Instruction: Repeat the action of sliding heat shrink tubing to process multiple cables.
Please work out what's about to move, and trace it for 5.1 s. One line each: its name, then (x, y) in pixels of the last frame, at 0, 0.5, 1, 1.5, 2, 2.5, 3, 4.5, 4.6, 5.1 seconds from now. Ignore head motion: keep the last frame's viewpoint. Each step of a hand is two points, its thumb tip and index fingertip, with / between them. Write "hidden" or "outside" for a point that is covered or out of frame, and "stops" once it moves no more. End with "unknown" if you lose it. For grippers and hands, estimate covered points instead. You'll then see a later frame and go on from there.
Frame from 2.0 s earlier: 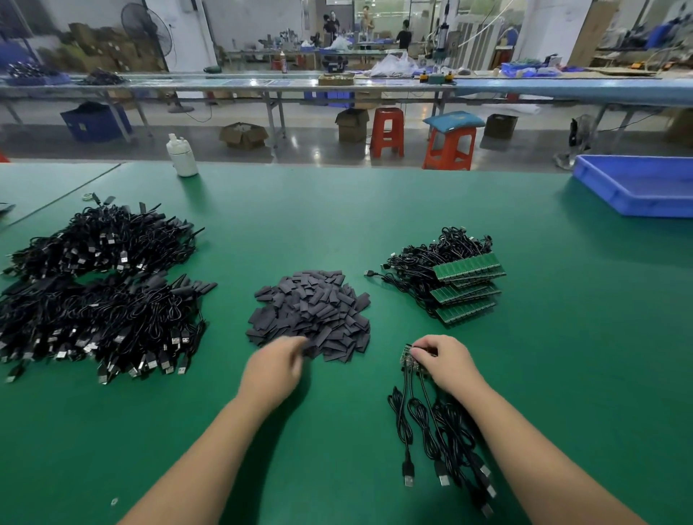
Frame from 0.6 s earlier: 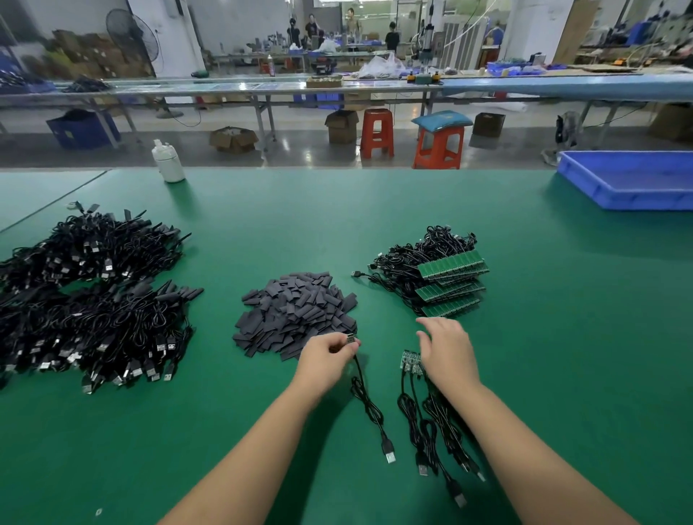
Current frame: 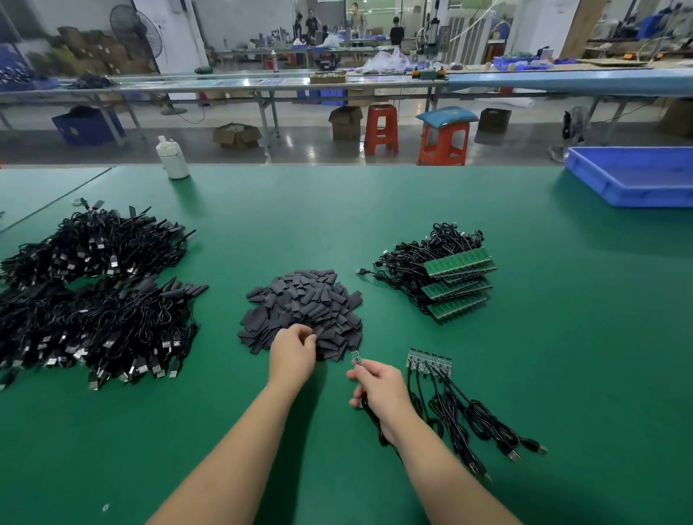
black USB cable with small circuit board: (380, 429) (382, 436) (385, 443) stops
dark gray heat shrink sleeve: hidden hidden (315, 370) (321, 383) (320, 396) (321, 394) (340, 381) (328, 387) stops
left hand: (312, 335)/(313, 334) (314, 339)/(309, 337) (310, 369)/(316, 368) (313, 383)/(320, 377) (320, 399)/(317, 389) (319, 398)/(314, 390) (338, 391)/(341, 388) (326, 389)/(331, 378) stops
right hand: (355, 372)/(350, 368) (356, 384)/(350, 369) (350, 392)/(341, 378) (352, 391)/(342, 376) (349, 391)/(340, 377) (351, 390)/(341, 376) (350, 387)/(351, 375) (351, 390)/(340, 387) stops

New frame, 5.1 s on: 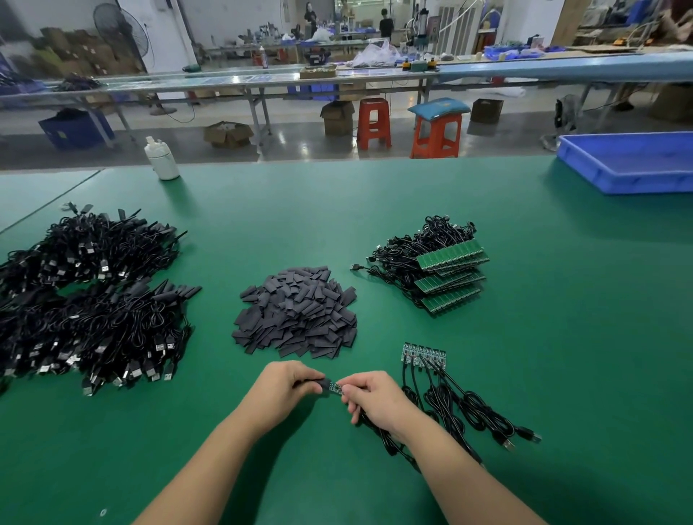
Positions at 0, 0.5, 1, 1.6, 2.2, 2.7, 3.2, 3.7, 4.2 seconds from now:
black USB cable with small circuit board: (384, 437) (385, 440) (385, 441) (384, 439) (383, 438) (382, 438) (382, 441) (363, 400) (235, 366)
circuit board strip with attached black cables: (448, 401) (448, 401) (448, 401) (448, 401) (448, 401) (448, 401) (448, 401) (448, 401) (430, 420)
dark gray heat shrink sleeve: (323, 384) (321, 389) (320, 391) (326, 389) (332, 389) (334, 391) (344, 387) (372, 333) hidden
left hand: (321, 385)/(326, 375) (324, 393)/(327, 382) (322, 394)/(324, 387) (327, 393)/(329, 384) (336, 391)/(342, 384) (336, 391)/(340, 382) (329, 400)/(336, 387) (359, 380)/(359, 384) (242, 340)/(239, 335)
right hand: (346, 388)/(335, 384) (344, 391)/(333, 388) (343, 391)/(332, 388) (346, 387)/(335, 386) (345, 389)/(337, 380) (344, 391)/(327, 389) (345, 388)/(326, 383) (367, 350)/(361, 342) (402, 350)/(397, 334)

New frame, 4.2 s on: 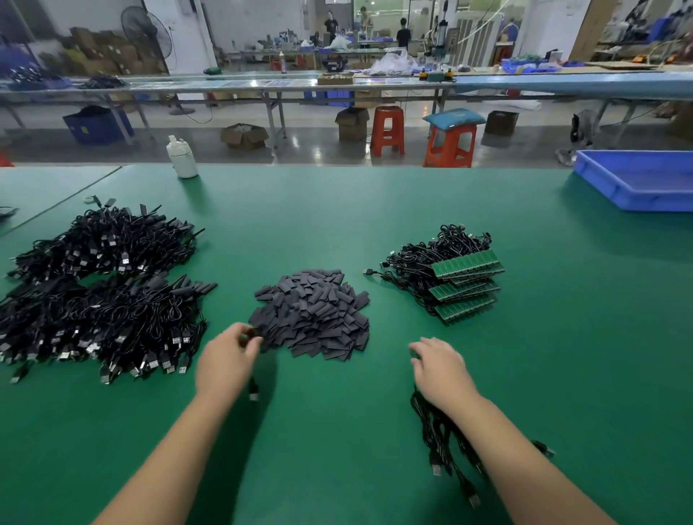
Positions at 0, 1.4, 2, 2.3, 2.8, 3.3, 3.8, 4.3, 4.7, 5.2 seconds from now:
black USB cable with small circuit board: (250, 363) (210, 321) stops
black USB cable with small circuit board: hidden (415, 425) (417, 426) (418, 426) (380, 415) (388, 417) (394, 422) (402, 429) (410, 434) (410, 436)
black USB cable with small circuit board: hidden hidden hidden hidden (454, 431) (454, 398) stops
circuit board strip with attached black cables: (442, 428) (452, 432) (452, 434) (451, 435) (466, 418) (471, 411) stops
dark gray heat shrink sleeve: hidden hidden hidden hidden hidden hidden hidden (326, 334) (345, 369) (341, 380)
left hand: (257, 338)/(254, 333) (402, 361)/(406, 357) (402, 361)/(401, 372) (405, 359)/(405, 371) (356, 354)/(348, 365) (357, 346)/(365, 346) (323, 339)/(330, 329) (332, 336)/(330, 328) (341, 372)/(349, 357) (341, 380)/(345, 373)
right hand: (414, 356)/(410, 341) (409, 354)/(407, 360) (414, 352)/(410, 358) (419, 351)/(416, 357) (443, 342)/(444, 329) (365, 366)/(360, 360) (372, 369)/(372, 361) (373, 376)/(368, 367) (376, 381)/(368, 369) (367, 385)/(359, 372)

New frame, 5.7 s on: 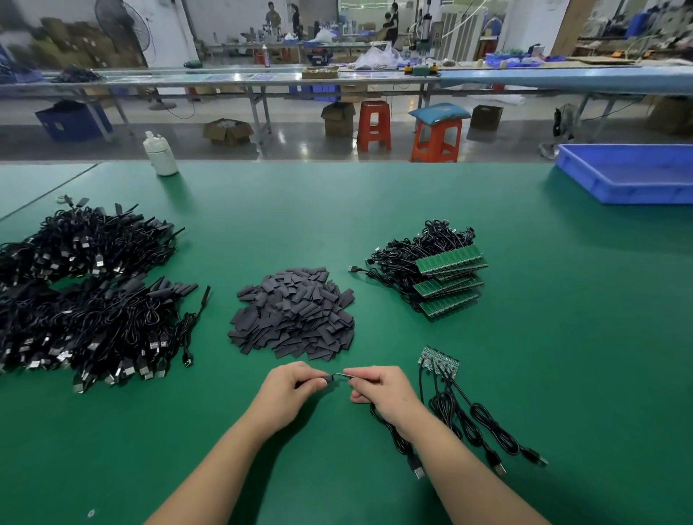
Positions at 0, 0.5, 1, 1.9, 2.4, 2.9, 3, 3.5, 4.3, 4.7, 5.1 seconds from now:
black USB cable with small circuit board: (395, 435) (397, 439) (396, 438) (396, 435) (400, 435) (403, 436) (402, 436) (402, 440) (348, 370) (202, 328) (203, 321)
circuit board strip with attached black cables: (455, 408) (455, 408) (455, 408) (455, 408) (455, 408) (455, 408) (455, 408) (455, 408) (455, 408) (450, 422) (449, 421)
dark gray heat shrink sleeve: (327, 379) (329, 377) (330, 387) (342, 385) (340, 378) (340, 383) (339, 382) (336, 388) (363, 312) (204, 305) (216, 296)
left hand: (325, 381)/(332, 377) (325, 378)/(331, 377) (328, 390)/(333, 387) (336, 384)/(345, 381) (339, 382)/(347, 368) (339, 386)/(345, 373) (339, 382)/(343, 372) (334, 388)/(335, 387) (349, 385)/(345, 387) (207, 330)/(196, 336) (200, 338)/(184, 338)
right hand: (351, 383)/(343, 372) (352, 382)/(342, 372) (350, 386)/(336, 380) (348, 386)/(342, 397) (349, 377)/(343, 393) (350, 377)/(350, 399) (347, 377)/(347, 399) (348, 386)/(355, 410) (357, 339)/(352, 332) (425, 352)/(430, 343) (423, 349)/(418, 348)

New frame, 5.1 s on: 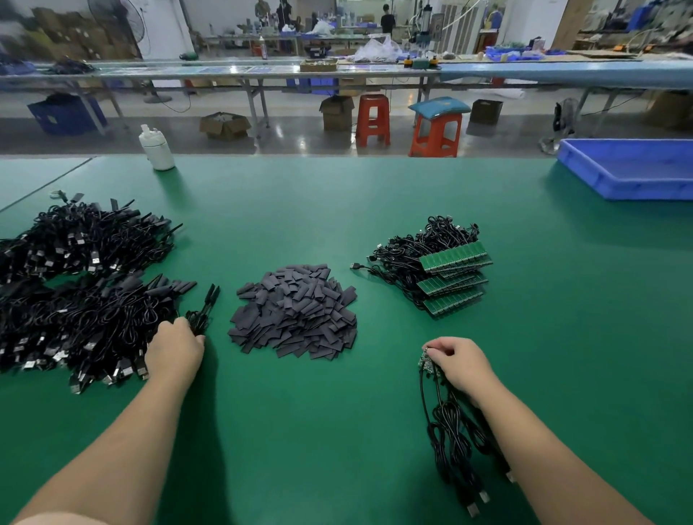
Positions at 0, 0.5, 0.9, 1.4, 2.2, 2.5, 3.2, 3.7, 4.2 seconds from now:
black USB cable with small circuit board: (435, 433) (431, 435) (429, 436) (428, 432) (367, 422) (389, 438) (409, 444) (413, 446) (417, 450)
circuit board strip with attached black cables: (455, 422) (450, 422) (448, 422) (446, 424) (458, 407) stops
dark gray heat shrink sleeve: hidden hidden hidden hidden hidden hidden (281, 356) (295, 371) (313, 373)
left hand: (199, 337)/(183, 337) (387, 353)/(384, 336) (402, 361)/(393, 371) (397, 360)/(393, 372) (358, 352)/(358, 362) (344, 352)/(341, 355) (289, 360)/(279, 354) (300, 380)/(294, 370) (308, 378)/(311, 376)
right hand: (428, 348)/(422, 347) (419, 348)/(416, 349) (409, 350)/(406, 353) (416, 345)/(413, 351) (352, 366)/(343, 361) (355, 368)/(352, 361) (359, 378)/(354, 376) (361, 379)/(350, 381) (361, 381)/(351, 375)

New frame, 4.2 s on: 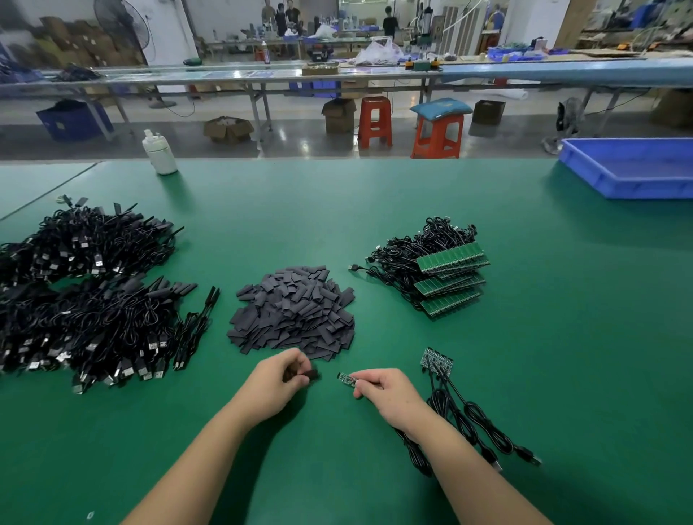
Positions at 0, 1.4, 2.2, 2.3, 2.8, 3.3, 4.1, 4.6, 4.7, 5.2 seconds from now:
dark gray heat shrink sleeve: (310, 373) (334, 383) (338, 383) (338, 383) (336, 383) (340, 384) (347, 388) (347, 391) stops
left hand: (305, 379)/(307, 377) (332, 380)/(335, 368) (335, 381)/(339, 372) (336, 382)/(338, 373) (334, 380)/(338, 369) (334, 382)/(342, 374) (347, 383)/(353, 377) (345, 392)/(348, 382) (345, 391)/(348, 383) (344, 397)/(347, 393)
right hand: (358, 381)/(348, 375) (358, 384)/(347, 384) (360, 383)/(348, 382) (360, 383)/(349, 386) (359, 386)/(349, 391) (360, 382)/(349, 384) (358, 387)/(345, 385) (364, 391)/(351, 375) (364, 392)/(351, 375) (358, 392)/(345, 373)

